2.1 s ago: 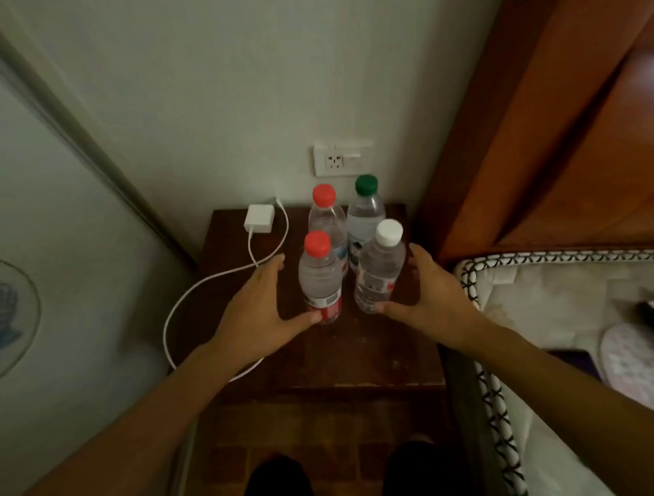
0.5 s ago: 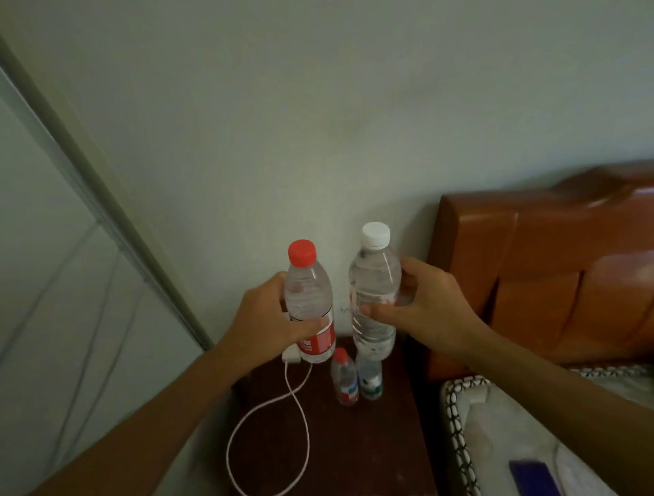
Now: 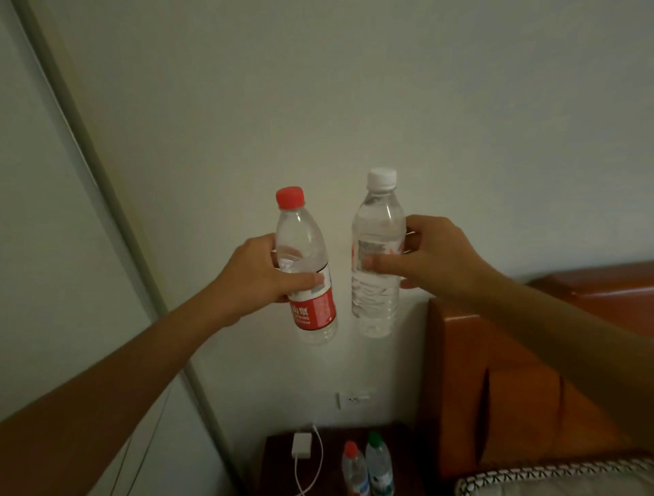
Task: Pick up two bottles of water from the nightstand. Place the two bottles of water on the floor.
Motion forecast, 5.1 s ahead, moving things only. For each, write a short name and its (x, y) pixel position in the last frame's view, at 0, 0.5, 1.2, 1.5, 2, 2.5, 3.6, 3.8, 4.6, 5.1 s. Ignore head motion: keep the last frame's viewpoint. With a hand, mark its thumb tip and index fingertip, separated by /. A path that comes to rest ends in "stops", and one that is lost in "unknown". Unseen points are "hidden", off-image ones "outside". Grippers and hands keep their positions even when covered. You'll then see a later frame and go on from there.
red-capped water bottle with red label: (306, 266) (351, 282) outside hidden hidden hidden hidden hidden hidden hidden
white-capped water bottle: (377, 254) (429, 272) hidden hidden hidden hidden hidden hidden hidden hidden
left hand: (317, 281)/(307, 251) (365, 297)/(353, 266) outside unknown
right hand: (367, 262)/(373, 240) (417, 280)/(424, 259) unknown

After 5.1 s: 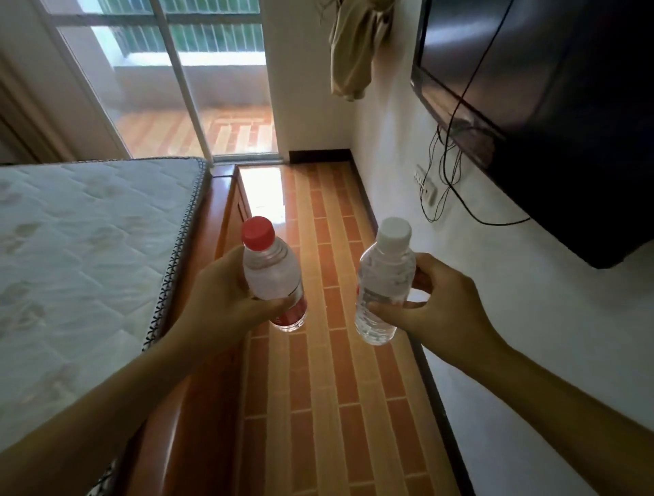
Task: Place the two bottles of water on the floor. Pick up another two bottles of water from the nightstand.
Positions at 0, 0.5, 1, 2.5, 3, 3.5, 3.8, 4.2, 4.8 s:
red-capped water bottle with red label: (275, 276) (316, 361) (315, 391) (322, 377) (322, 377) hidden hidden hidden hidden
white-capped water bottle: (384, 282) (355, 347) (342, 384) (339, 366) hidden hidden hidden hidden hidden
left hand: (299, 297)/(286, 254) (319, 361)/(309, 342) (323, 397)/(315, 381) (307, 329)/(297, 296) (176, 231)/(132, 168) unknown
right hand: (371, 308)/(383, 259) (347, 358)/(352, 335) (336, 392)/(341, 378) (322, 329)/(309, 294) (216, 215)/(140, 159) unknown

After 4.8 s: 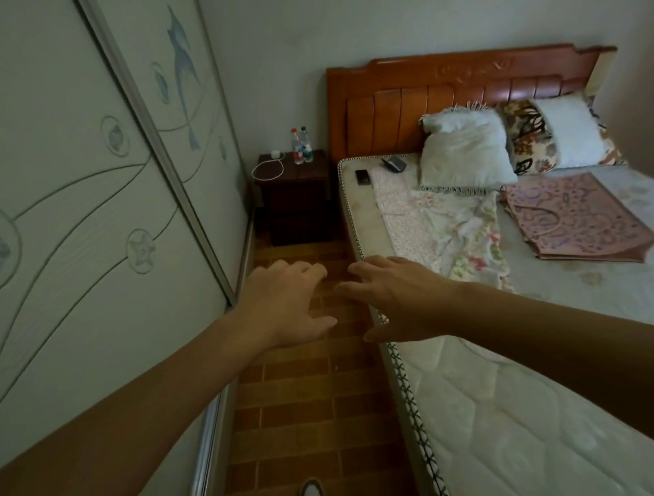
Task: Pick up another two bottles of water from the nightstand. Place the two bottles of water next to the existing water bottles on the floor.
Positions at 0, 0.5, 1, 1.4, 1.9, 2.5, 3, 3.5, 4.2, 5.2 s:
red-capped water bottle with blue and red label: (296, 146) (296, 146) (296, 146) (296, 146) (296, 146) (296, 146) (294, 146) (293, 141) (290, 75) (322, 43)
green-capped water bottle: (307, 145) (307, 145) (307, 145) (307, 145) (307, 145) (307, 145) (305, 145) (305, 144) (305, 78) (338, 46)
left hand: (340, 314)/(328, 265) (303, 182)/(301, 156) (303, 126)/(299, 111) (292, 110)/(290, 99) (292, 108)/(289, 102) (290, 136)/(283, 129) (298, 153)/(292, 146) (298, 147)/(294, 141) (295, 83)/(293, 75) (324, 53)/(326, 41)
right hand: (358, 333)/(331, 278) (314, 192)/(300, 161) (313, 131)/(302, 111) (299, 113)/(290, 98) (299, 110)/(292, 101) (308, 134)/(308, 129) (300, 147)/(304, 141) (300, 145)/(303, 141) (300, 81)/(302, 75) (330, 49)/(334, 42)

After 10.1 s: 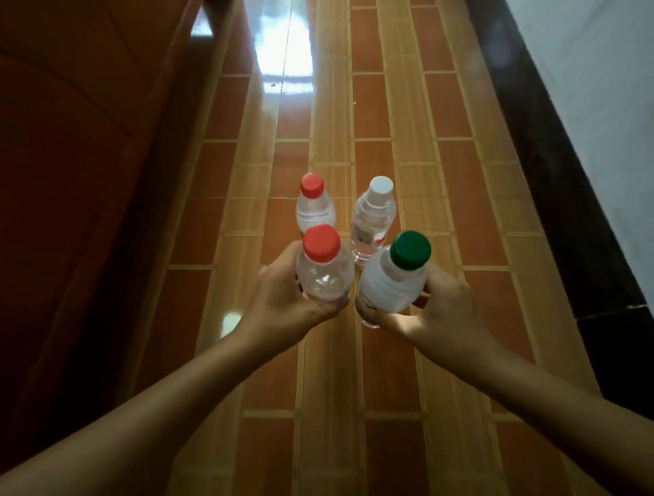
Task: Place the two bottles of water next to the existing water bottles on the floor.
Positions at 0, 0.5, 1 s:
green-capped water bottle: (391, 278) (377, 272) (373, 281)
left hand: (353, 293)/(336, 253) (349, 291)/(334, 267) (350, 297)/(333, 265)
right hand: (364, 316)/(377, 271) (355, 297)/(367, 261) (353, 310)/(367, 266)

